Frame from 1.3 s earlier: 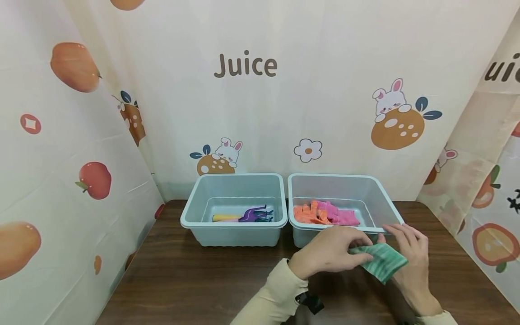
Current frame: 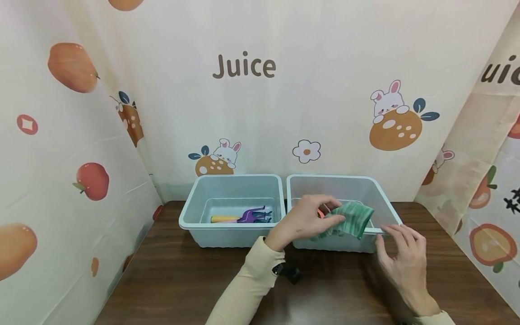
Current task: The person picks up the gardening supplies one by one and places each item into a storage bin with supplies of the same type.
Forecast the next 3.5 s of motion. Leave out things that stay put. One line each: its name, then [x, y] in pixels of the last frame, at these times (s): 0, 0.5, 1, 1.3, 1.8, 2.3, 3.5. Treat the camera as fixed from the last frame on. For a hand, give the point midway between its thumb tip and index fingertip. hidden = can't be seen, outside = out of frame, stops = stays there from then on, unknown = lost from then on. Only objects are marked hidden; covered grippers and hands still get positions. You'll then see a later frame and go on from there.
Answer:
green striped gardening glove: [348, 219] [337, 208] [328, 197] [328, 195] [332, 198] [333, 202] [329, 218]
left hand: [346, 217] [335, 205] [325, 194] [324, 193] [328, 196] [328, 200] [327, 212]

